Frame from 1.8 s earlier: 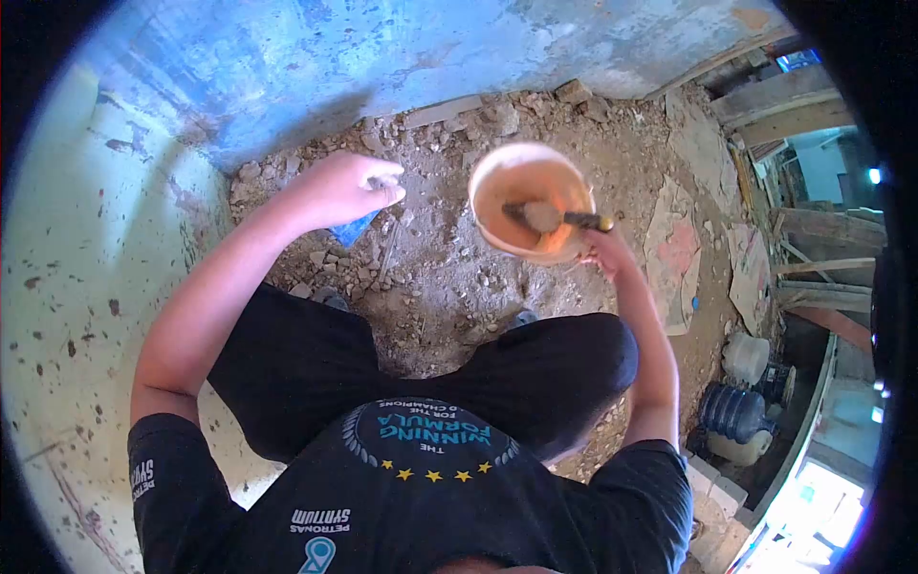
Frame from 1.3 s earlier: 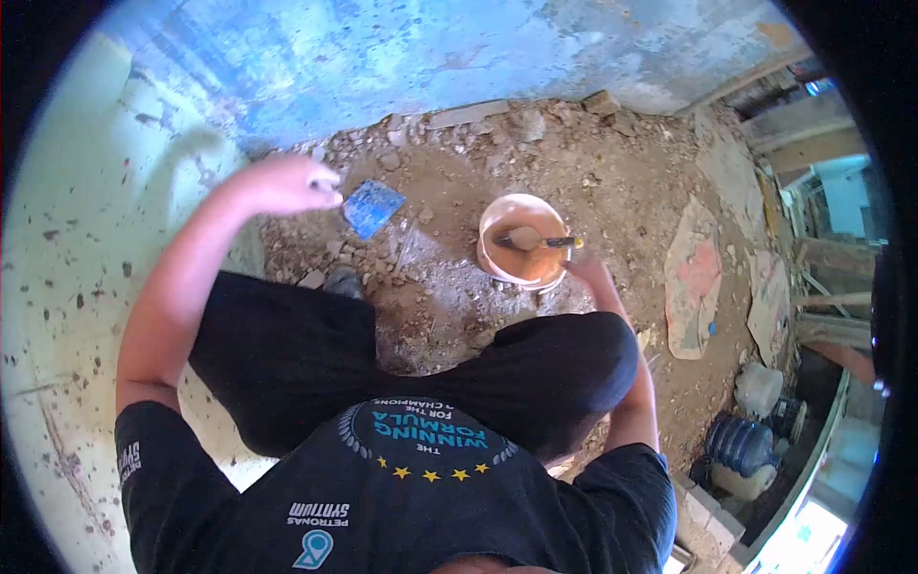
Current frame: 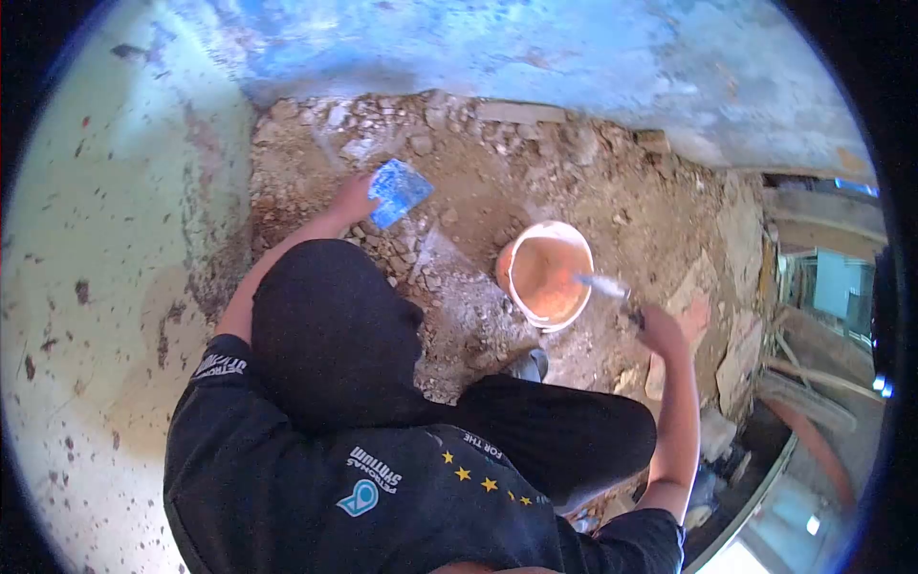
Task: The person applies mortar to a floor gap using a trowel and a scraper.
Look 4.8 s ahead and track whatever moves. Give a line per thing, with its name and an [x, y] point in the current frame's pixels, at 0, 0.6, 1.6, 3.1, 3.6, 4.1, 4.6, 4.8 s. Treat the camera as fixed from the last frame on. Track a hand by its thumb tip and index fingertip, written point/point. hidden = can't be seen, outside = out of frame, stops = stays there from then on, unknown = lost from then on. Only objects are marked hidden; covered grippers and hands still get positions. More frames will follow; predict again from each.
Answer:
orange plastic bucket: [546, 276] [546, 276] [631, 271] [618, 257] stops
pointed metal trowel: [612, 290] [611, 256] [672, 282] [656, 215] [549, 235] [494, 231] [471, 253] [471, 253]
left hand: [382, 200]/[378, 174] [443, 183]/[458, 162] [321, 166]/[325, 160] [342, 219]/[340, 213] [347, 186]/[345, 177] [388, 207]/[384, 190] [382, 194]/[388, 173] [427, 177]/[446, 124]
right hand: [643, 331]/[643, 317] [591, 294]/[602, 286] [646, 300]/[652, 304] [634, 255]/[647, 244] [554, 272]/[551, 267] [484, 269]/[495, 256] [520, 295]/[519, 276] [583, 378]/[580, 338]

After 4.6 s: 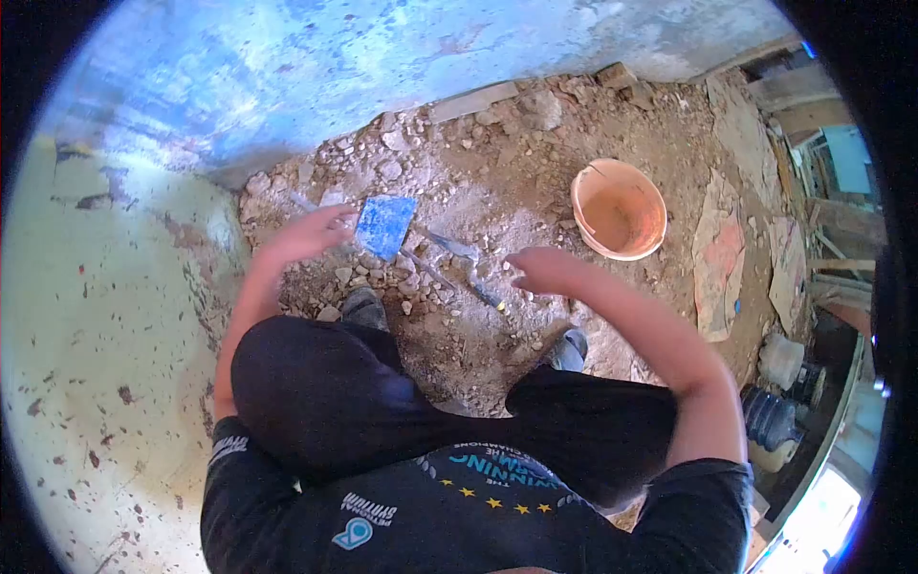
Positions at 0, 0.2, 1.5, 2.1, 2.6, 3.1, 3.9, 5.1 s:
left hand: [351, 236]/[353, 213] [329, 226]/[334, 169] unknown
right hand: [519, 284]/[514, 264] [580, 358]/[567, 316] unknown

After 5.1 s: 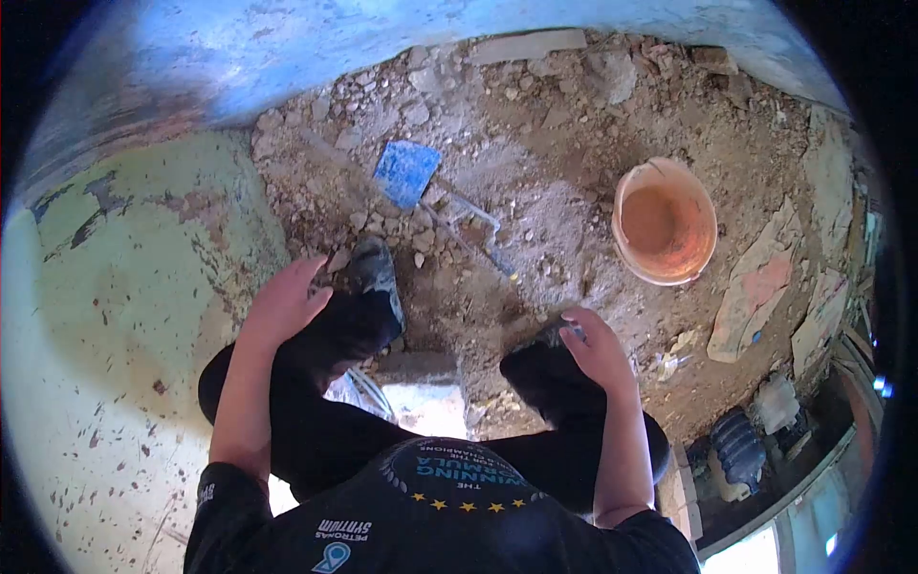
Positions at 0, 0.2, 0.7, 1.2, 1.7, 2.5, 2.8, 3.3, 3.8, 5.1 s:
pointed metal trowel: [485, 225] [485, 225] [485, 225] [485, 225] [488, 226] [491, 215] [523, 206] [492, 244] [454, 244] [437, 231]
blue rectangular scraper: [406, 172] [406, 172] [406, 172] [406, 172] [406, 172] [411, 174] [342, 160] [349, 210] [389, 227] [391, 222]
left hand: [328, 294]/[323, 258] [327, 293]/[322, 255] [371, 315]/[383, 272] [461, 553]/[483, 531] [378, 220]/[370, 226] [389, 183]/[374, 164] [328, 164]/[320, 163] [325, 207]/[326, 205] [378, 226]/[383, 211] [384, 222]/[383, 208]
right hand: [567, 331]/[571, 315] [566, 333]/[571, 315] [541, 394]/[554, 365] [500, 423]/[515, 396] [497, 246]/[511, 235] [504, 245]/[519, 238] [519, 236]/[536, 229] [510, 270]/[524, 261] [469, 265]/[476, 249] [445, 260]/[451, 251]

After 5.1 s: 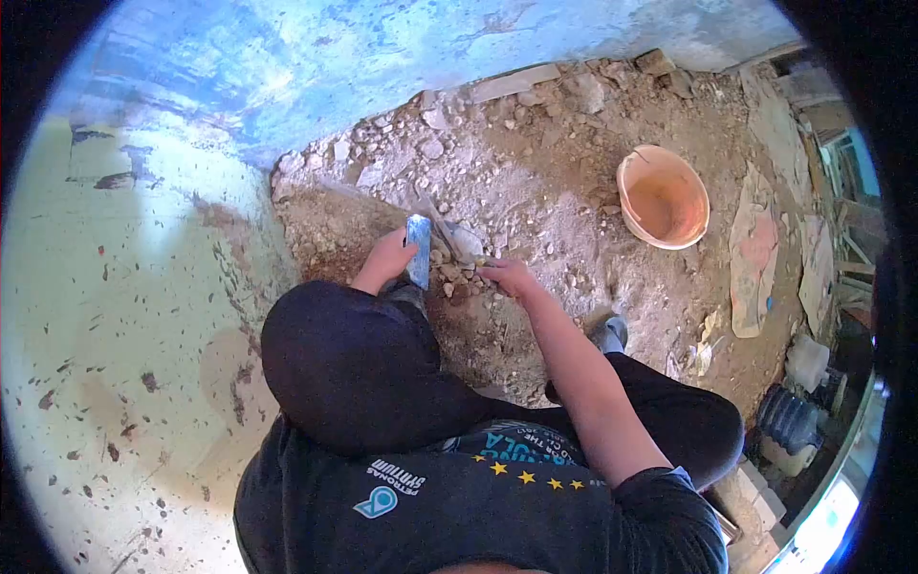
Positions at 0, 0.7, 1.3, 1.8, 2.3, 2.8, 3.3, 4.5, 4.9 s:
pointed metal trowel: [468, 247] [468, 241] [486, 168] [426, 213] [378, 208] [413, 213] [579, 118] [459, 191] [548, 187]
blue rectangular scraper: [417, 250] [406, 238] [379, 175] [324, 223] [342, 210] [377, 201] [407, 18] [356, 213] [317, 220]
long translucent gray strip: [351, 195] [351, 195] [351, 195] [351, 195] [350, 180] [407, 170] [582, 92] [562, 115] [562, 115]
left hand: [414, 243]/[411, 233] [403, 236]/[397, 228] [367, 182]/[364, 172] [318, 222]/[310, 220] [336, 209]/[330, 209] [375, 202]/[367, 193] [398, 35]/[393, 25] [347, 213]/[340, 206] [319, 222]/[310, 223]
right hand: [479, 274]/[482, 269] [478, 264]/[487, 267] [502, 199]/[509, 212] [449, 232]/[457, 235] [397, 229]/[407, 220] [445, 232]/[444, 232] [603, 141]/[598, 152] [486, 232]/[493, 212] [544, 220]/[556, 208]

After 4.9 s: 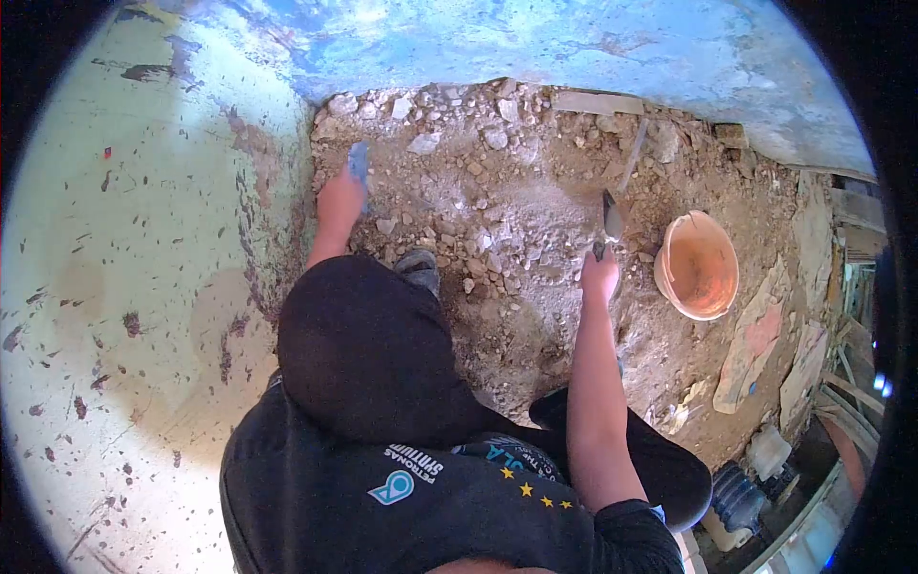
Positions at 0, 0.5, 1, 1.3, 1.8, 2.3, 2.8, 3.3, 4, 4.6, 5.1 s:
pointed metal trowel: [610, 225] [536, 198] [536, 164] [520, 204] [580, 199] [563, 213] [562, 217] [553, 220] [534, 185] [495, 186] [495, 191]
blue rectangular scraper: [359, 175] [438, 187] [388, 120] [426, 127] [363, 115] [373, 156] [378, 182] [389, 167] [419, 155] [454, 157] [470, 156]
small gray tile shard: hidden hidden hidden hidden [478, 181] [478, 181] [478, 181] [478, 181] [478, 181] [475, 159] [477, 168]
left hand: [359, 177]/[348, 175] [431, 200]/[425, 187] [379, 142]/[369, 137] [417, 138]/[409, 131] [360, 132]/[353, 131] [364, 168]/[360, 164] [384, 178]/[374, 177] [392, 170]/[380, 163] [417, 165]/[407, 159] [441, 173]/[437, 167] [459, 177]/[456, 160]
right hand: [587, 250]/[601, 241] [530, 244]/[540, 225] [531, 199]/[542, 183] [536, 248]/[538, 224] [570, 237]/[582, 223] [552, 256]/[568, 239] [546, 259]/[564, 243] [543, 265]/[559, 249] [529, 228]/[537, 214] [500, 209]/[500, 212] [516, 210]/[509, 217]

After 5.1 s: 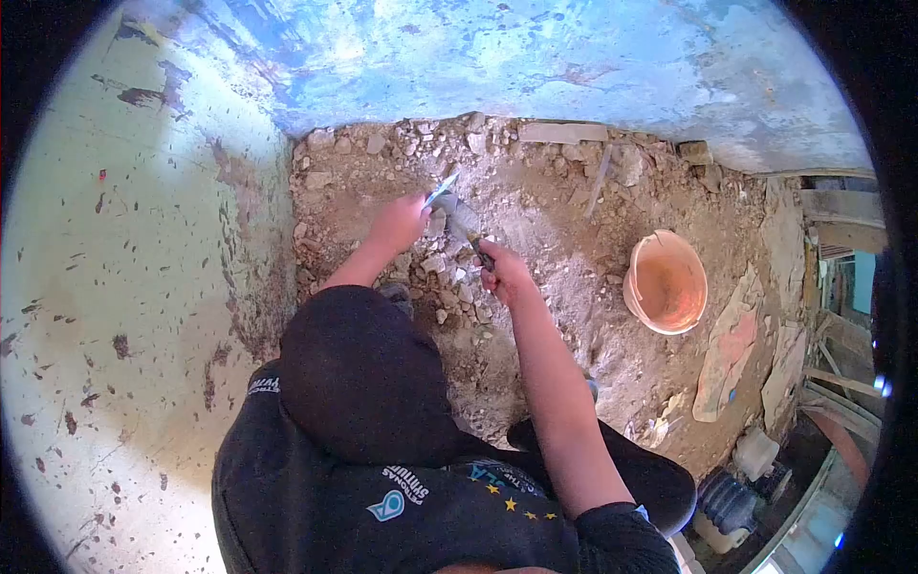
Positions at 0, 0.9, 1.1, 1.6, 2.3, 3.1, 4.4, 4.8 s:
orange plastic bucket: [666, 283] [666, 283] [666, 283] [666, 283] [666, 283] [666, 283] [665, 283] [650, 247]
pointed metal trowel: [465, 224] [552, 211] [544, 217] [582, 245] [452, 242] [672, 243] [695, 341] [682, 313]
blue rectangular scraper: [440, 191] [454, 116] [389, 158] [329, 206] [408, 193] [641, 169] [464, 219] [444, 229]
small gray tile shard: [446, 202] [550, 165] [575, 181] stops
left hand: [430, 211]/[427, 195] [453, 130]/[443, 124] [390, 169]/[381, 163] [332, 215]/[323, 210] [407, 208]/[400, 209] [649, 164]/[643, 161] [466, 212]/[457, 212] [446, 223]/[436, 221]
right hand: [485, 241]/[478, 248] [578, 240]/[568, 246] [565, 253]/[557, 262] [564, 268]/[572, 267] [460, 243]/[456, 247] [661, 292]/[646, 294] [660, 318]/[662, 332] [648, 293]/[646, 293]

